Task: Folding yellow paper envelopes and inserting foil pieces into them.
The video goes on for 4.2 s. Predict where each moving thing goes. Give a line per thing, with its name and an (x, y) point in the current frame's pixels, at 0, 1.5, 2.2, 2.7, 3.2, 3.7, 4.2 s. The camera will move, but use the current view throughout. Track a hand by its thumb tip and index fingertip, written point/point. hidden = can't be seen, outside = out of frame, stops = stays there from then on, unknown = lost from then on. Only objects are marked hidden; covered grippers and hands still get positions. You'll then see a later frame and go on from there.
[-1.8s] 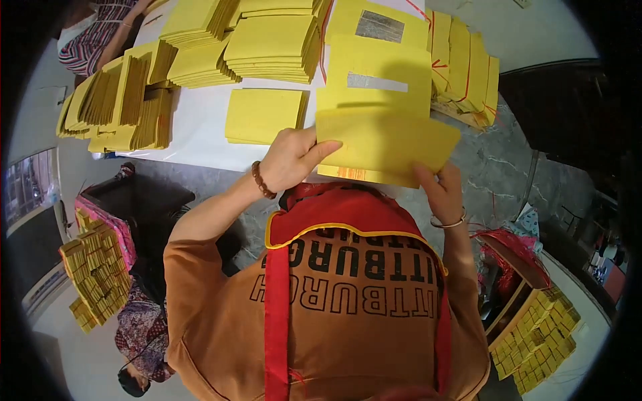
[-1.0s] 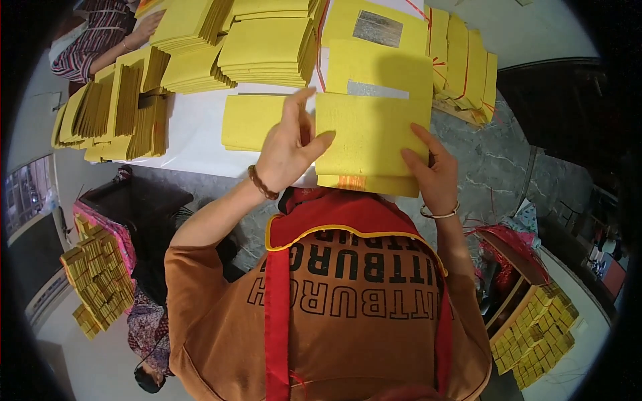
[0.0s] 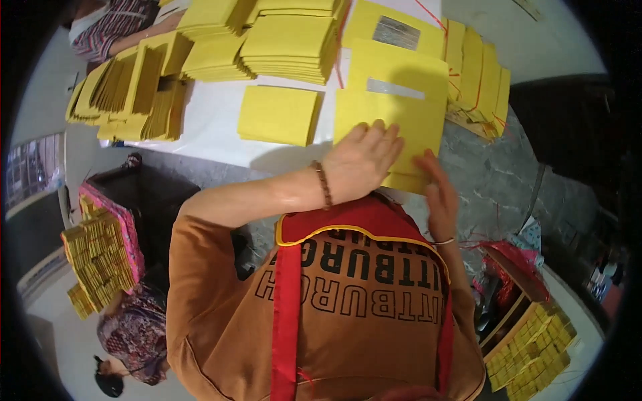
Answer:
yellow foil-patched paper: (387, 133) (276, 111) stops
left hand: (383, 172)/(403, 137) (350, 178)/(368, 148) (358, 152)/(358, 152) (359, 147)/(356, 151) (352, 142)/(368, 128) (354, 125)/(353, 124) (359, 116)/(362, 112)
right hand: (414, 190)/(416, 161) (421, 158)/(421, 148) (440, 147)/(424, 147) (441, 154)/(427, 148) (435, 164)/(434, 154) (429, 152)/(435, 132) (422, 138)/(433, 117)

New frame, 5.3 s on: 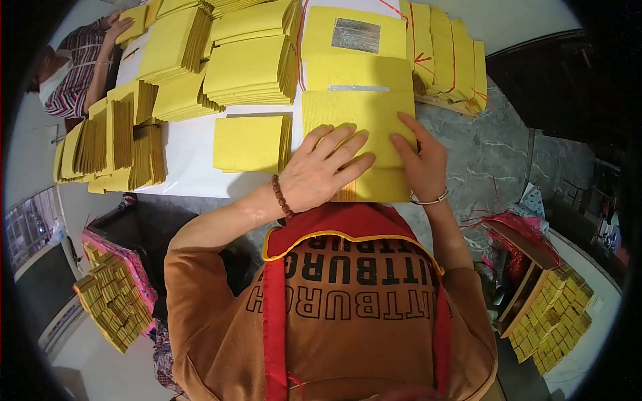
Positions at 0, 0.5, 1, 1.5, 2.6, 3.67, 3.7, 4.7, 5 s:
yellow foil-patched paper: (359, 128) (358, 130) (363, 132) (363, 120) (247, 143) stops
yellow foil-patched paper: hidden hidden hidden hidden (363, 126) (362, 128) (361, 128) (365, 155) (368, 136)
left hand: (342, 171)/(370, 155) (351, 192)/(368, 156) (360, 179)/(372, 139) (354, 149)/(368, 125) (253, 171)/(261, 138) (334, 175)/(336, 171) (333, 175)/(336, 172) (312, 192)/(327, 177) (322, 151)/(323, 148)
right hand: (394, 137)/(400, 116) (397, 153)/(411, 128) (373, 195)/(379, 156) (455, 154)/(446, 127) (397, 163)/(396, 147) (414, 148)/(398, 148) (414, 148)/(398, 148) (408, 193)/(406, 186) (403, 166)/(400, 152)

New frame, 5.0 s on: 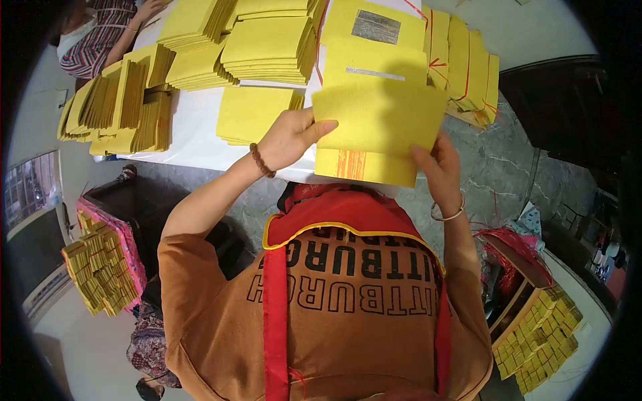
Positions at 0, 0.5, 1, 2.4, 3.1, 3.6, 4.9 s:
yellow foil-patched paper: (378, 118) (373, 113) (374, 113) (257, 114) stops
left hand: (332, 127)/(332, 126) (337, 112)/(331, 120) (374, 164)/(391, 119) (241, 124)/(259, 104) (246, 147)/(266, 116) (336, 174)/(354, 153) (337, 150)/(336, 151)
right hand: (411, 152)/(408, 139) (408, 133)/(413, 111) (408, 130)/(414, 109) (440, 147)/(439, 128) (409, 149)/(408, 135) (402, 149)/(403, 137) (410, 161)/(403, 141)

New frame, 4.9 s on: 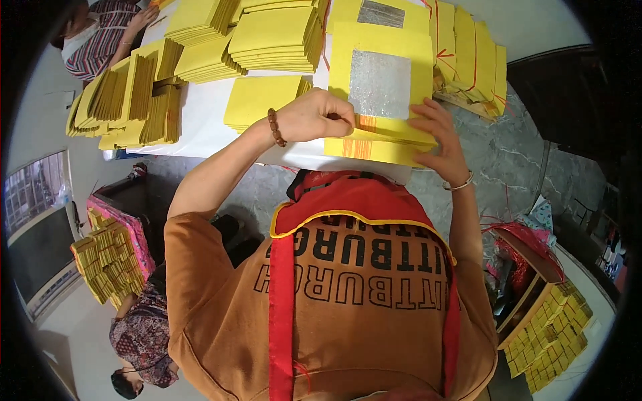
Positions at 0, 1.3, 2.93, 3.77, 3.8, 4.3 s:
yellow foil-patched paper: (381, 90) (382, 100) (377, 100) (296, 87) (282, 90) (260, 100)
left hand: (346, 132)/(345, 133) (333, 119)/(329, 79) (382, 118)/(395, 89) (281, 107)/(301, 79) (260, 107)/(278, 79) (262, 129)/(275, 106)
right hand: (420, 143)/(412, 123) (419, 117)/(422, 92) (404, 137)/(420, 107) (462, 137)/(450, 119) (462, 137)/(449, 120) (423, 135)/(423, 119)

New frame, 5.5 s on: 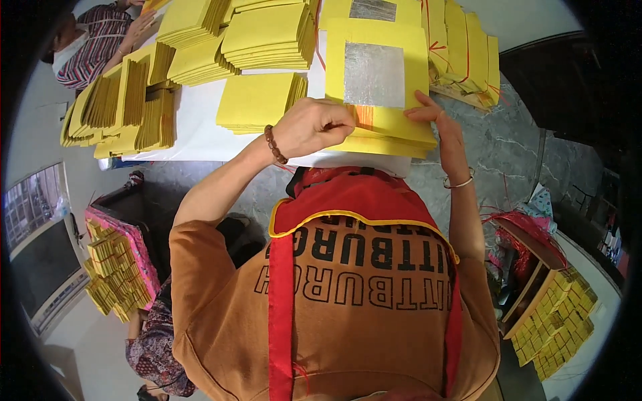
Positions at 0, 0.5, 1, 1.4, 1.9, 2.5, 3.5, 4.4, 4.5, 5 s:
yellow foil-patched paper: (377, 88) (377, 84) (383, 110) (384, 100) (379, 94) (380, 94) (384, 88) (251, 98) stops
left hand: (348, 130)/(347, 129) (344, 125)/(346, 122) (335, 132)/(349, 112) (340, 107)/(333, 109) (345, 97)/(345, 102) (385, 105)/(391, 73) (371, 113)/(389, 84) (258, 130)/(271, 102) (258, 129)/(272, 102) (307, 141)/(322, 105)
right hand: (441, 113)/(411, 117) (412, 130)/(408, 114) (419, 146)/(420, 133) (418, 129)/(417, 112) (416, 109)/(417, 89) (416, 110)/(419, 91) (444, 131)/(438, 109) (428, 125)/(422, 114) (427, 124)/(422, 113) (406, 130)/(406, 122)

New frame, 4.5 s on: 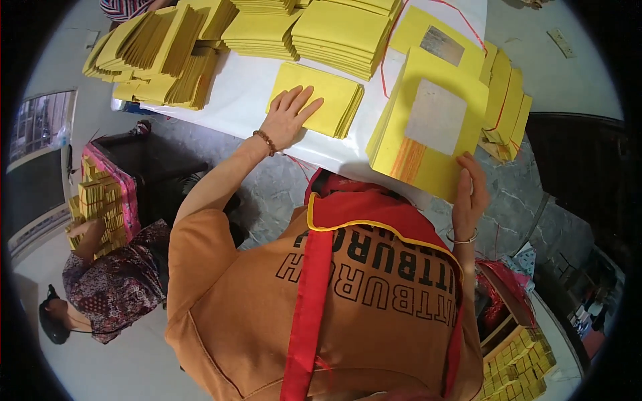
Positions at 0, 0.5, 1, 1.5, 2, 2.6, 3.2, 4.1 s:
yellow foil-patched paper: (431, 123) (431, 123) (433, 126) (432, 123) (432, 122) (428, 142) (428, 126) (428, 126)
left hand: (297, 121)/(321, 100) (354, 153)/(382, 125) (399, 162)/(400, 156) (395, 153)/(395, 152) (393, 161)/(408, 143) (380, 151)/(391, 144) (395, 117)/(395, 122) (431, 141)/(445, 113)
right hand: (463, 173)/(461, 161) (443, 171)/(446, 164) (469, 171)/(450, 168) (477, 175)/(452, 163) (449, 171)/(452, 161) (444, 186)/(448, 173) (453, 155)/(461, 137) (453, 147)/(460, 131)

